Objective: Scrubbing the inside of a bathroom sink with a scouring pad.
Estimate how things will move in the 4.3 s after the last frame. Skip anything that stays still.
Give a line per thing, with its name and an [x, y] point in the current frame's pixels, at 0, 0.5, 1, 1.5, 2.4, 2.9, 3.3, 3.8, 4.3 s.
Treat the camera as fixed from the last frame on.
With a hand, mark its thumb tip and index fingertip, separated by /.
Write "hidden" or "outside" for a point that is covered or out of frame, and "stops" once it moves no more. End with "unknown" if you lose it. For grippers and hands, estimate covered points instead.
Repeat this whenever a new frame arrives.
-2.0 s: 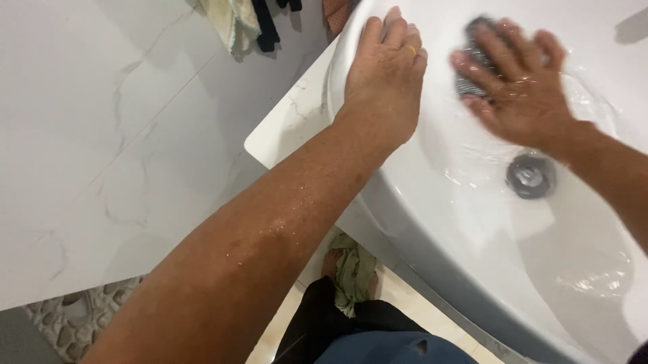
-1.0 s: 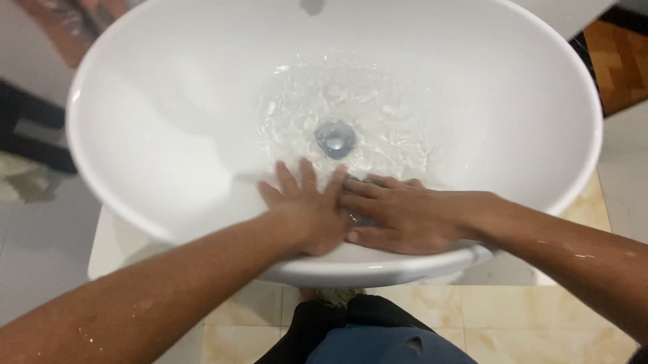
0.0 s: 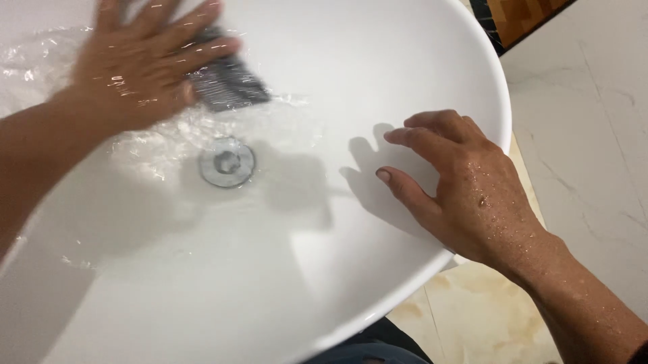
gray metallic scouring pad: [221, 73] [42, 204] [289, 298] [394, 132] [51, 197] [320, 255] [360, 136] [202, 75] [84, 246]
left hand: [202, 93]/[231, 39] [15, 230]/[25, 155] [259, 323]/[273, 269] [387, 141]/[414, 107] [35, 229]/[46, 149] [299, 278]/[310, 230] [347, 146]/[362, 105] [172, 90]/[201, 39] [42, 274]/[39, 214]
right hand: [389, 178]/[398, 142] [386, 193]/[399, 169] [385, 186]/[397, 161] [388, 173]/[397, 152] [395, 185]/[402, 173] [392, 178]/[399, 169] [387, 172]/[389, 158] [400, 163]/[404, 151] [399, 186]/[404, 175]

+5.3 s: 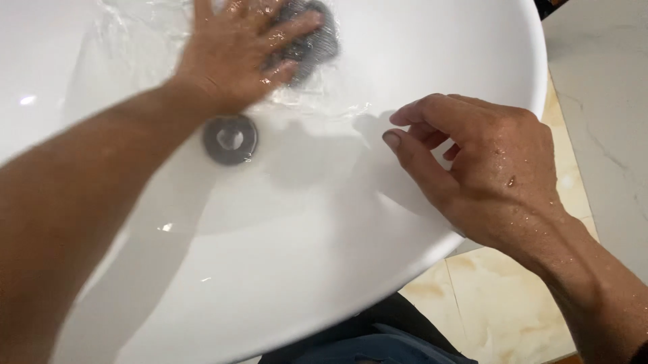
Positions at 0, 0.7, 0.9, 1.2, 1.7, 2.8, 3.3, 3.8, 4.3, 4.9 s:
gray metallic scouring pad: [306, 36] [255, 144] [263, 156] [223, 227] [24, 136] [340, 213] [58, 173] [188, 112] [194, 262] [71, 139]
left hand: [290, 70]/[309, 23] [236, 150]/[245, 133] [213, 223]/[193, 144] [88, 238]/[25, 181] [69, 209]/outside [97, 242]/[38, 168] [83, 210]/[30, 159] [90, 239]/[33, 172] [92, 233]/[52, 171] [88, 233]/[40, 172]
right hand: [401, 143]/[406, 126] [263, 136]/[271, 140] [268, 144]/[270, 138] [245, 259]/[203, 217] [96, 178]/[23, 161] [364, 226]/[348, 197] [107, 241]/[75, 208] [229, 163]/[174, 137] [202, 311]/[192, 246] [122, 196]/[77, 164]

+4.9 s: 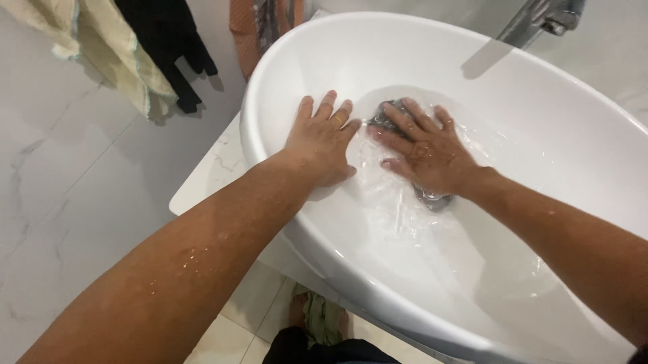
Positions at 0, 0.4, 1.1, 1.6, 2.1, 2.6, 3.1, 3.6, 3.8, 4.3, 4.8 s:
gray metallic scouring pad: [393, 119] [484, 179] [371, 168] [459, 141] [473, 243] [411, 139] [477, 170] [439, 252] [387, 199] [430, 106] [600, 215]
left hand: [353, 171]/[359, 122] [358, 174]/[364, 128] [353, 174]/[367, 130] [371, 176]/[375, 126] [421, 191]/[430, 147] [404, 184]/[401, 144] [373, 204]/[370, 158] [379, 203]/[375, 158] [365, 201]/[373, 149] [361, 187]/[358, 145] [367, 189]/[362, 148]
right hand: [382, 166]/[371, 131] [474, 221]/[460, 179] [362, 209]/[351, 176] [444, 180]/[432, 144] [475, 274]/[451, 228] [394, 192]/[388, 148] [470, 211]/[459, 165] [447, 281]/[421, 235] [375, 231]/[363, 193] [428, 150]/[414, 115] [584, 253]/[574, 213]

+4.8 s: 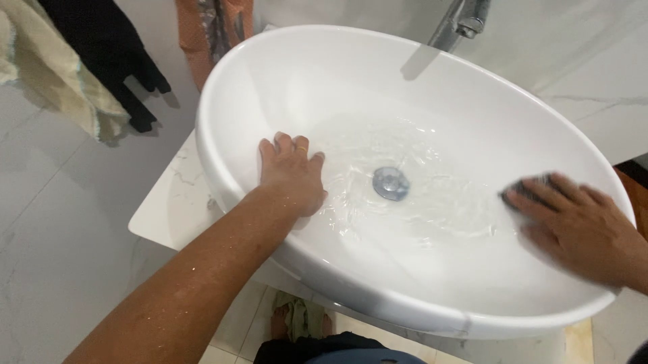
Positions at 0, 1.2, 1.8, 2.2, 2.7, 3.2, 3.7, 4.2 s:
gray metallic scouring pad: [529, 194] [464, 111] [428, 278] [444, 201] [461, 119] [426, 161] [337, 114] [338, 213]
left hand: [324, 194]/[316, 156] [326, 184]/[319, 145] [333, 185]/[322, 150] [324, 160]/[306, 123] [308, 174]/[313, 133] [318, 189]/[312, 144] [303, 167]/[300, 133] [317, 185]/[308, 158]
right hand: [521, 230]/[509, 196] [476, 145]/[448, 127] [449, 286]/[431, 278] [286, 192]/[275, 148] [470, 153]/[446, 128] [418, 200]/[411, 161] [319, 152]/[330, 105] [341, 241]/[332, 205]

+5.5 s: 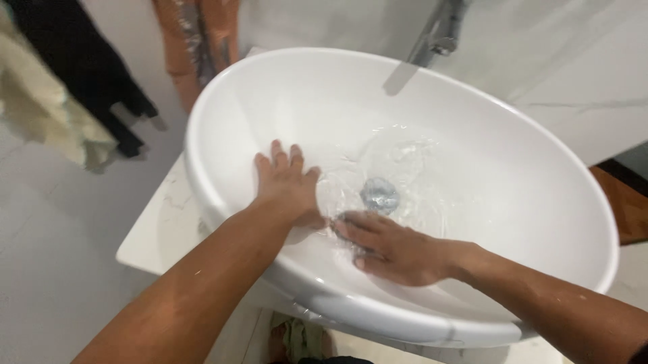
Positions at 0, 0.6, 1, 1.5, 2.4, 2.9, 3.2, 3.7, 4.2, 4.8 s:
gray metallic scouring pad: [351, 230] [356, 228] [339, 154] [444, 212] [349, 146] [434, 230] [336, 233] [339, 126] [521, 187] [303, 238]
left hand: [324, 226]/[313, 169] [329, 224]/[316, 168] [305, 217]/[307, 165] [315, 220]/[313, 179] [303, 202]/[300, 160] [312, 217]/[302, 167] [297, 198]/[296, 168] [281, 200]/[294, 163] [297, 195]/[304, 173] [292, 196]/[293, 178]
right hand: [354, 260]/[338, 220] [365, 256]/[346, 227] [340, 192]/[326, 162] [443, 245]/[427, 207] [348, 188]/[336, 154] [438, 269]/[417, 225] [344, 266]/[327, 231] [348, 171]/[326, 141] [527, 221]/[505, 193] [316, 265]/[296, 236]

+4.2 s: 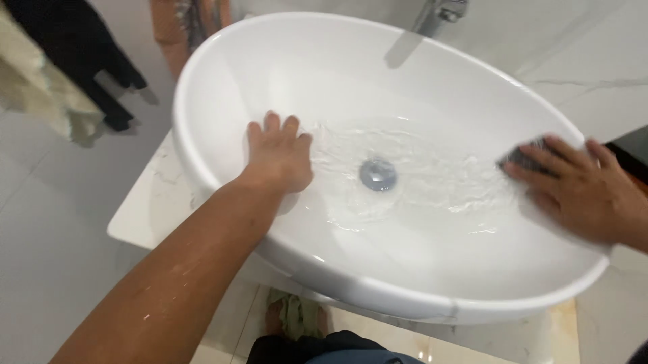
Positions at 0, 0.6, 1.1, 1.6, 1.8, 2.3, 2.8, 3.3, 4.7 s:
gray metallic scouring pad: [526, 161] [304, 210] [367, 151] [455, 134] [443, 104] [376, 19] [343, 98] [306, 186] [493, 237]
left hand: [297, 167]/[303, 145] [292, 168]/[292, 150] [292, 167]/[289, 165] [289, 168]/[295, 143] [287, 161]/[295, 132] [292, 119]/[296, 88] [263, 72]/[246, 37] [279, 97]/[274, 62] [330, 165]/[321, 119]
right hand: [531, 195]/[509, 167] [319, 238]/[297, 209] [372, 167]/[356, 147] [454, 163]/[440, 128] [449, 124]/[436, 89] [388, 27]/[389, 2] [246, 103]/[235, 89] [318, 198]/[298, 178] [531, 259]/[506, 249]

